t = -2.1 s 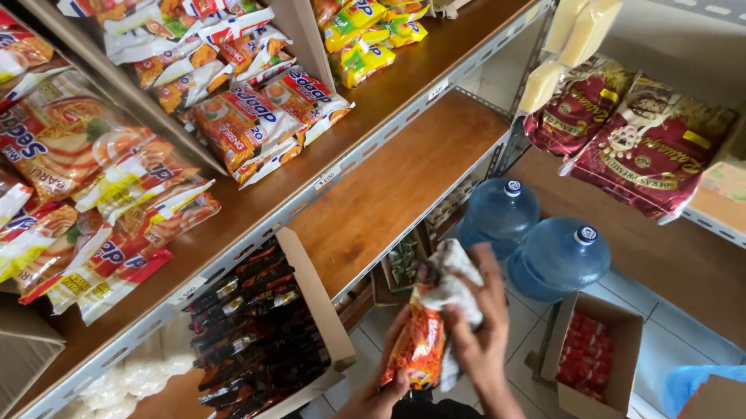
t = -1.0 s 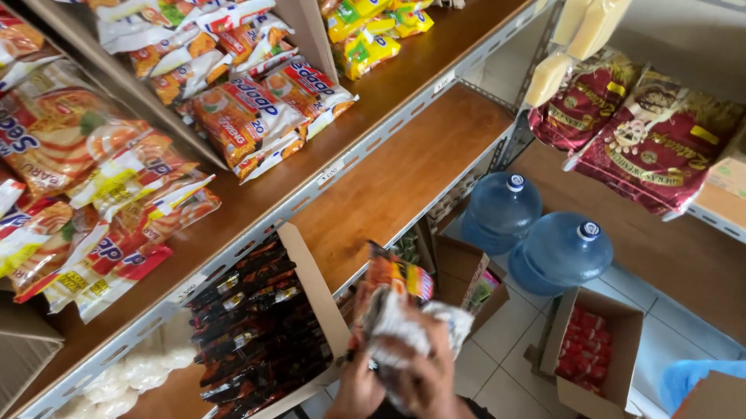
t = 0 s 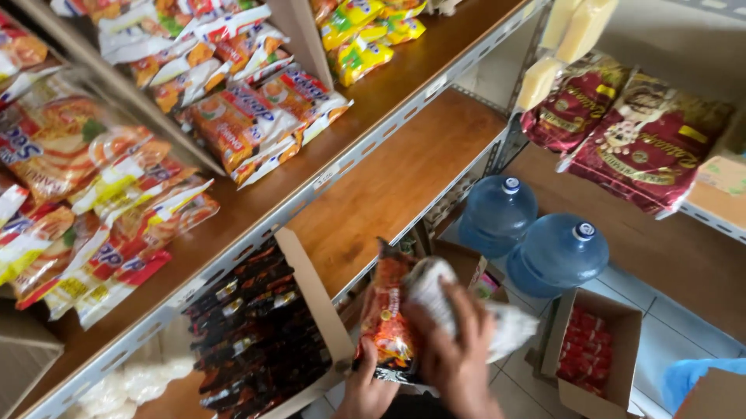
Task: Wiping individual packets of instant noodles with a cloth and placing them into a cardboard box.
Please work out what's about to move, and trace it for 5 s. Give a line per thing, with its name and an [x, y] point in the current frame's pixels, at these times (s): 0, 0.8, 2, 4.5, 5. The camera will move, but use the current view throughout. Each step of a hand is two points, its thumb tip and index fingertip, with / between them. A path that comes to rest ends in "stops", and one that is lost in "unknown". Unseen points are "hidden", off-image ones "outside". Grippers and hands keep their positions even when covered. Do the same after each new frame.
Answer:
checkered cloth: [455, 305] [444, 330] [471, 316] hidden hidden
black and orange noodle packet: [390, 320] [398, 312] [399, 352] outside outside
left hand: [394, 364]/[370, 333] [366, 356]/[381, 331] [341, 347]/[368, 335] outside outside
right hand: [423, 326]/[420, 306] [428, 350]/[430, 329] [468, 298]/[455, 286] unknown

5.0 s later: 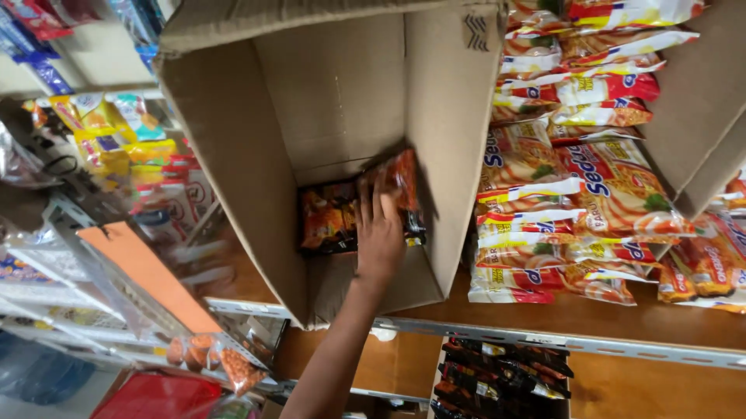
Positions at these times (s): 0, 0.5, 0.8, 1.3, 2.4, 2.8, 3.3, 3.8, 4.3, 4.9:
black and orange noodle packet: hidden hidden hidden outside outside outside outside outside outside [466, 403]
left hand: [384, 209]/[384, 182] [412, 240]/[403, 190] [434, 386]/[449, 365] [450, 418]/[449, 406] outside [445, 409]/[441, 412] [416, 392]/[416, 395] outside/[468, 381] outside/[442, 416] outside

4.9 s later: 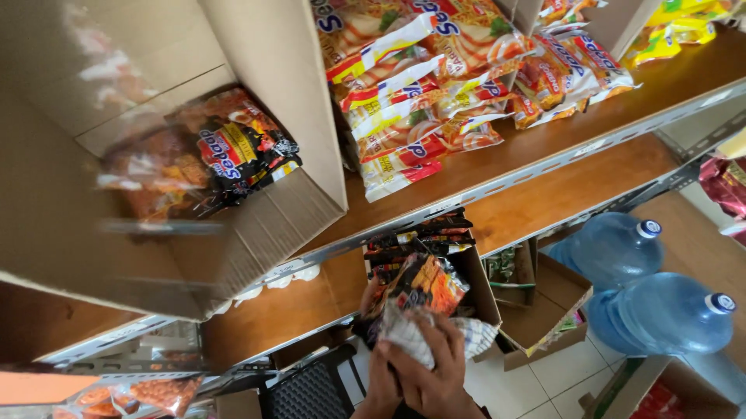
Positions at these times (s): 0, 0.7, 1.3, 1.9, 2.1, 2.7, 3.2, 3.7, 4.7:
checkered cloth: [425, 335] [429, 341] [471, 298] [451, 312] [484, 295] [492, 385] [410, 350] [410, 357] [408, 350]
black and orange noodle packet: [414, 297] [410, 299] [413, 322] [421, 323] [426, 342] [431, 336] [409, 298] [385, 290] [377, 292]
left hand: [381, 339]/[403, 328] [357, 314]/[377, 282] [378, 329]/[417, 319] [398, 339]/[429, 342] [389, 342]/[423, 343] [375, 305]/[393, 297] [384, 351]/[393, 320] [351, 327]/[373, 311] [388, 333]/[350, 298]
right hand: [396, 343]/[394, 330] [414, 361]/[411, 360] [465, 306]/[473, 288] [437, 331]/[438, 315] [476, 314]/[481, 304] [483, 324]/[479, 310] [403, 393]/[408, 353] [445, 392]/[450, 328] [393, 365]/[417, 302]

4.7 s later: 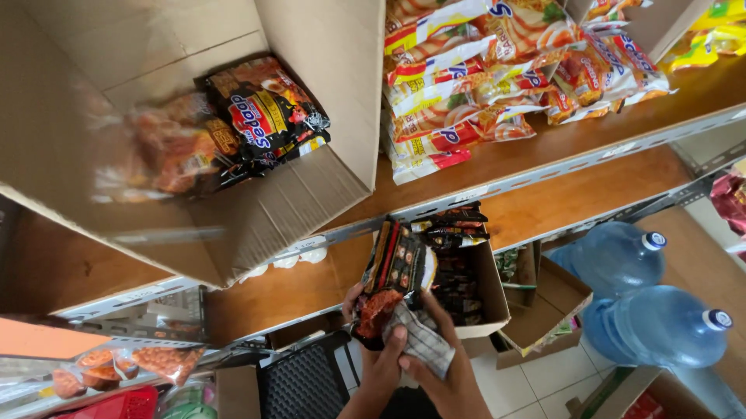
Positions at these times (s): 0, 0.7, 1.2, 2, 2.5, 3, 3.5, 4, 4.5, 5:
checkered cloth: [420, 340] [458, 311] [471, 248] [483, 318] [455, 293] [463, 289] [540, 329] [572, 346] [582, 345] [620, 316]
black and orange noodle packet: [394, 279] [393, 293] [424, 314] [414, 293] [192, 134] [178, 151] [186, 141] [186, 141] [186, 141] hidden
black and orange noodle packet: hidden hidden hidden hidden hidden hidden hidden [409, 305] [498, 318] [569, 351]
left hand: [401, 322]/[361, 285] [367, 325]/[377, 294] [380, 326]/[414, 317] [365, 325]/[368, 289] [262, 179]/[231, 111] [222, 190]/[214, 138] [317, 241]/[315, 214] [402, 304]/[404, 297] [494, 338]/[480, 309] [572, 349]/[555, 308]
right hand: [404, 354]/[430, 293] [433, 338]/[441, 302] [461, 268]/[469, 246] [471, 319]/[474, 296] [473, 294]/[466, 279] [481, 301]/[471, 285] [566, 325]/[551, 307] [583, 345]/[581, 327] [585, 354]/[584, 328] [604, 322]/[617, 301]

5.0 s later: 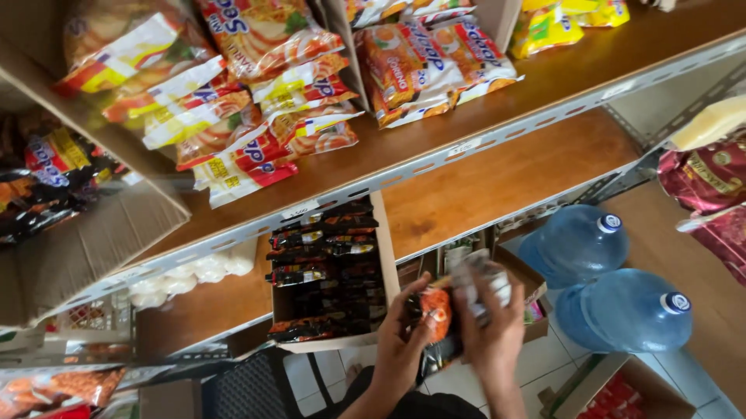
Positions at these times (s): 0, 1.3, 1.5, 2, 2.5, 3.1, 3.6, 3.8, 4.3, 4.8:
checkered cloth: [480, 285] [503, 322] [499, 318] [511, 323] [521, 334] [490, 330] [464, 343] [517, 301] [500, 306] [528, 293]
black and orange noodle packet: [434, 324] [474, 320] [468, 323] [446, 318] [462, 315] [462, 299] [450, 306] [440, 330] [423, 304] [451, 334]
left hand: [436, 321]/[424, 283] [468, 338]/[474, 300] [453, 327]/[457, 284] [414, 293]/[430, 261] [426, 298]/[406, 270] [435, 351]/[427, 319] [430, 356]/[433, 333] [407, 323]/[443, 315] [382, 303]/[408, 278] [433, 362]/[439, 335]
right hand: [466, 292]/[477, 271] [516, 342]/[522, 320] [492, 334]/[510, 317] [499, 328]/[498, 319] [493, 333]/[502, 334] [471, 343]/[489, 322] [447, 361]/[459, 337] [493, 321]/[506, 296] [485, 329]/[496, 307] [524, 300]/[527, 285]

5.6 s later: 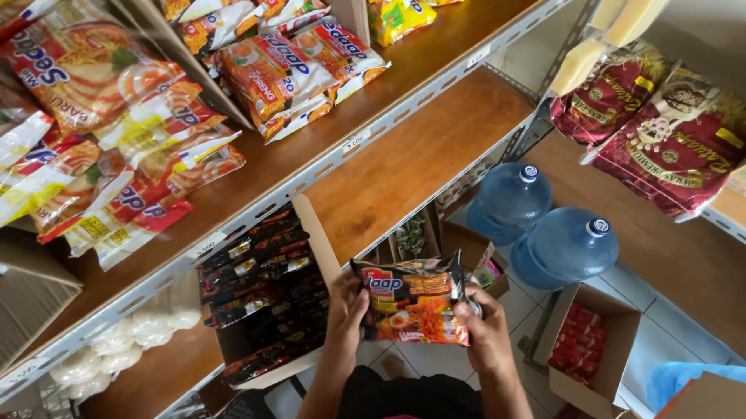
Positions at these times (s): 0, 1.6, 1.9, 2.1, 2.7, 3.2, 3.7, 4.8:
checkered cloth: [471, 298] hidden hidden hidden [353, 303] [365, 297] [360, 313] [304, 316]
black and orange noodle packet: [411, 303] outside outside outside outside outside stops
black and orange noodle packet: hidden hidden hidden hidden hidden [240, 308] [271, 300] [237, 339]
left hand: [363, 295]/[359, 275] [76, 351]/outside [13, 252]/outside [16, 236]/outside [69, 224]/outside [264, 340]/[262, 323] [271, 302]/[261, 301] [221, 350]/[215, 326]

